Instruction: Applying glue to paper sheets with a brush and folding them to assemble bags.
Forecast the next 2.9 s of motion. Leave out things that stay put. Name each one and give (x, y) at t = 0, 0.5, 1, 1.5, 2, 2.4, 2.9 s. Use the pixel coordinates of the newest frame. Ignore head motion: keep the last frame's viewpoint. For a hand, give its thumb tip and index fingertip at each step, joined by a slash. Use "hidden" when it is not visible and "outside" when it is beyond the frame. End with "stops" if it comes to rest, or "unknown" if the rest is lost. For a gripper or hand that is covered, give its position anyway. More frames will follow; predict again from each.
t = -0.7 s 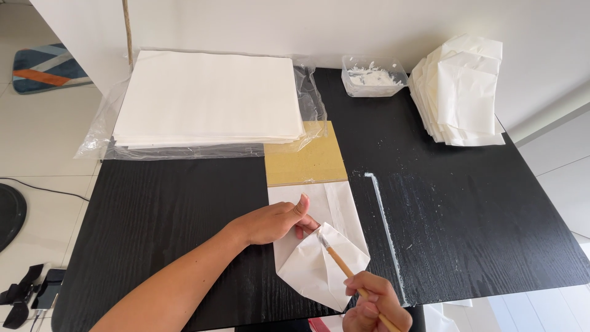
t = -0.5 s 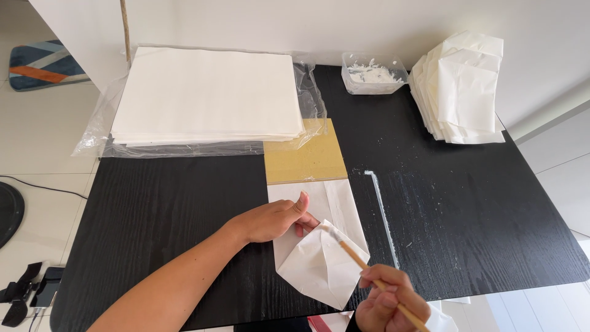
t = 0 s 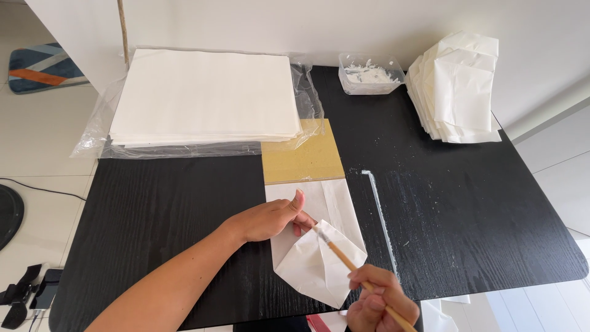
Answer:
wooden-handled glue brush: (375, 292) (409, 278) (418, 264) (400, 270) (435, 249) (447, 253) (419, 239)
right hand: (380, 293)/(364, 293) (402, 272)/(397, 271) (404, 256)/(400, 256) (388, 263)/(382, 265) (428, 243)/(422, 243) (419, 254)/(413, 252) (388, 236)/(385, 236)

